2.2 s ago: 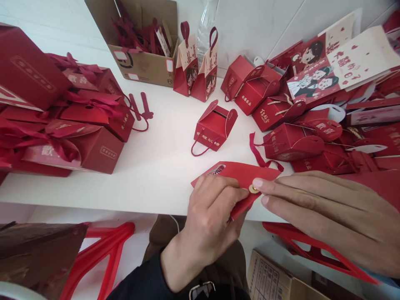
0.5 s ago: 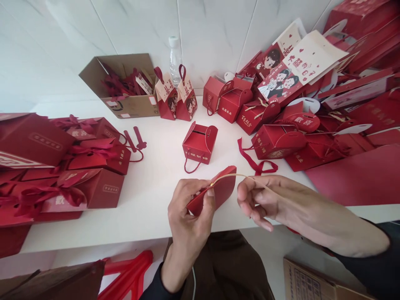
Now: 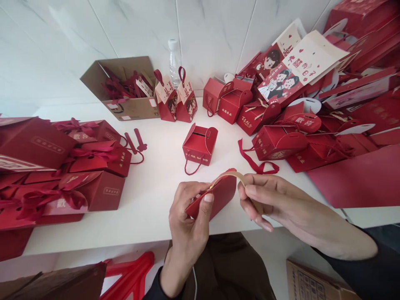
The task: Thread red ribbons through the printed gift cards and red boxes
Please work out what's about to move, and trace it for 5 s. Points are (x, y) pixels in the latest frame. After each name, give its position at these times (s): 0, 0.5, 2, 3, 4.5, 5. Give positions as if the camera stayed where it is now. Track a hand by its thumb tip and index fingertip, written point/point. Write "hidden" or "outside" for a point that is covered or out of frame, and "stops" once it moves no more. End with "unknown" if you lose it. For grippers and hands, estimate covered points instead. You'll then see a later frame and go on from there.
red gift box with gold strap: (216, 193) (212, 194) (212, 196) (216, 202) (215, 210) (215, 205)
right hand: (241, 187)/(248, 207) (216, 194)/(223, 194) (228, 191)/(226, 191) (229, 198)/(225, 194) (220, 185)/(216, 188) (224, 189)/(225, 185)

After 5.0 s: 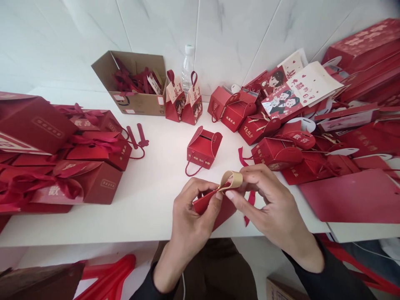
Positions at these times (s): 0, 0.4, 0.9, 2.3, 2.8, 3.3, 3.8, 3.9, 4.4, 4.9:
right hand: (230, 191)/(232, 188) (227, 190)/(227, 187) (229, 185)/(232, 186) (229, 184)/(231, 186) (229, 181)/(231, 187) (228, 181)/(232, 183) (224, 182)/(231, 186) (224, 182)/(232, 186) (222, 182)/(229, 184) (226, 177)/(228, 178)

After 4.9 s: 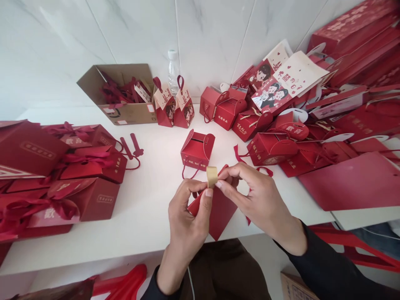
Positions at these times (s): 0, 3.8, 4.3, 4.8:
red gift box with gold strap: (216, 208) outside (18, 78) (37, 101)
cartoon-printed gift box with red loop: (183, 108) (182, 108) (190, 102) (163, 99)
left hand: (208, 189)/(210, 191) outside unknown
right hand: (219, 180)/(221, 181) (172, 91)/(187, 90) (189, 82)/(195, 87) (167, 76)/(163, 74)

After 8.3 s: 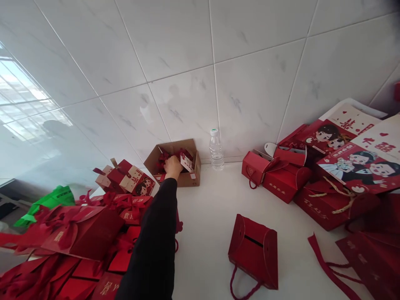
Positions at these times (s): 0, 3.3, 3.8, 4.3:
dark red strap with flower-shaped end: hidden hidden (165, 144) outside
left hand: (183, 161)/(177, 160) (175, 154)/(172, 155) (160, 141)/(159, 147) outside

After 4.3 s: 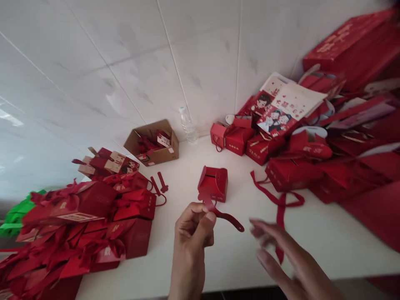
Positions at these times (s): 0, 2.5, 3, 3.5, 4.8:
dark red strap with flower-shaped end: (220, 214) (229, 241) (225, 238) (218, 229) (224, 245)
left hand: (208, 208)/(204, 214) (217, 244)/(227, 255) (223, 243)/(223, 247) (215, 234)/(212, 236) (221, 245)/(225, 242)

